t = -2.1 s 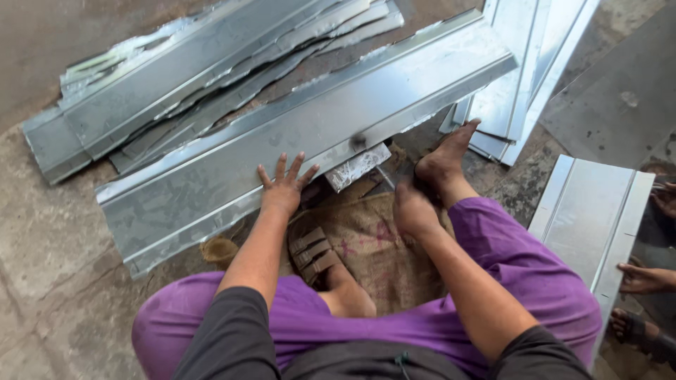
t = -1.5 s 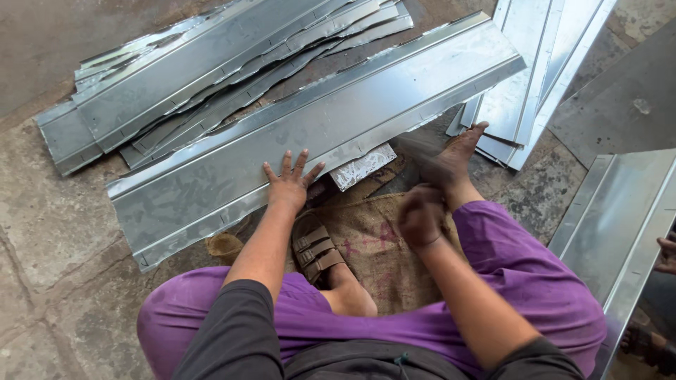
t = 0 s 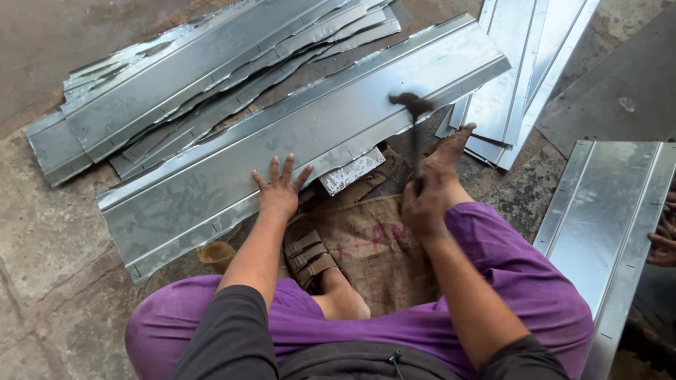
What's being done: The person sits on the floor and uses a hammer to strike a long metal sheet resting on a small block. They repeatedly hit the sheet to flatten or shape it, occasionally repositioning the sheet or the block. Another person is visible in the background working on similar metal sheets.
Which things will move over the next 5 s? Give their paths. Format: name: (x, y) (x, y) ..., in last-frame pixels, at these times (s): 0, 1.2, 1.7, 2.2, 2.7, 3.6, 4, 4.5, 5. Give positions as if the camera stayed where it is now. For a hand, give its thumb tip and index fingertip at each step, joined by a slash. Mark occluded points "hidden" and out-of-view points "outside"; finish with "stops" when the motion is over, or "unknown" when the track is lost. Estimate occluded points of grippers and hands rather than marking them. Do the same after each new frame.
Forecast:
hammer: (414, 139) (395, 172) (391, 171) (395, 219) (390, 234) stops
long metal sheet with crimped edges: (304, 141) (305, 140) (301, 145) (296, 145) (294, 146) (330, 144) (176, 65) (248, 55) (248, 55)
left hand: (285, 189)/(311, 165) (284, 189)/(311, 164) (282, 190)/(310, 164) (279, 196)/(297, 165) (256, 196)/(282, 168) (243, 194)/(273, 173) (139, 119)/(155, 79) (312, 209)/(308, 183) (389, 246)/(393, 222)
right hand: (413, 183)/(415, 177) (391, 203)/(395, 195) (397, 205)/(404, 193) (394, 244)/(396, 239) (399, 208)/(397, 204) (413, 108)/(416, 100) outside (436, 170)/(433, 167) (433, 191)/(434, 186)

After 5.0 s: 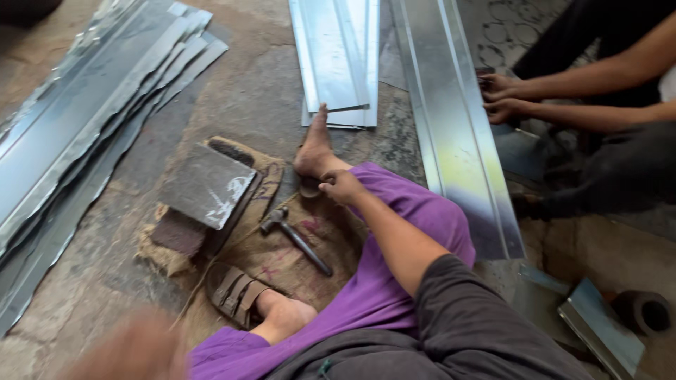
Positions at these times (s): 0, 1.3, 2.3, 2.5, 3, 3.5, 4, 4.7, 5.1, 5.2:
long metal sheet with straight edges: (330, 47) (330, 47) (324, 42) (315, 29) (286, 51) (223, 139) (133, 177) (164, 181) (184, 183) (187, 186)
left hand: (225, 305)/(217, 280) (249, 270)/(249, 266) (274, 257)/(273, 256) (274, 257)/(273, 256) (267, 245)/(254, 225) (248, 213)/(231, 189) (103, 230)/(115, 237) (157, 280)/(145, 312) (139, 283)/(127, 316) (138, 280)/(122, 310)
right hand: (322, 187)/(322, 181) (379, 119)/(373, 127) (365, 95)/(365, 96) (355, 92)/(358, 92) (316, 150)/(306, 154) (284, 209)/(285, 178) (284, 278)/(277, 256) (300, 261)/(296, 256) (319, 264)/(317, 261) (322, 266)/(320, 264)

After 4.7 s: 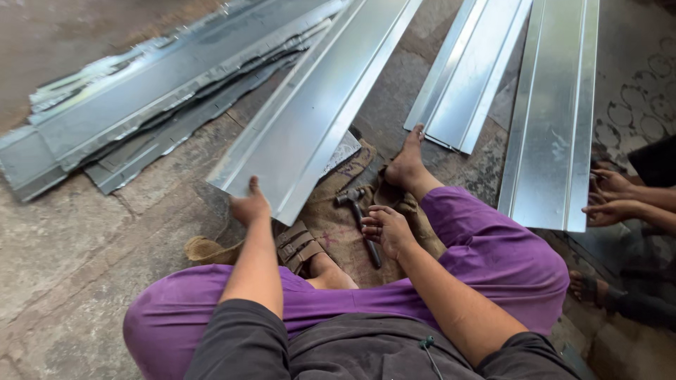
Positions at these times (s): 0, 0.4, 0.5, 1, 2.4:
hammer: (362, 224) (362, 224) (362, 224) (371, 230) (375, 235)
long metal sheet with straight edges: (322, 95) (332, 107) (333, 110) (361, 109) (373, 105)
left hand: (256, 176)/(229, 199) (241, 172)/(217, 194) (242, 169)/(215, 188) (276, 159)/(238, 169) (267, 162)/(247, 174)
right hand: (374, 214)/(370, 210) (379, 229)/(376, 227) (378, 233)/(375, 232) (365, 249)/(363, 246) (368, 237)/(367, 238)

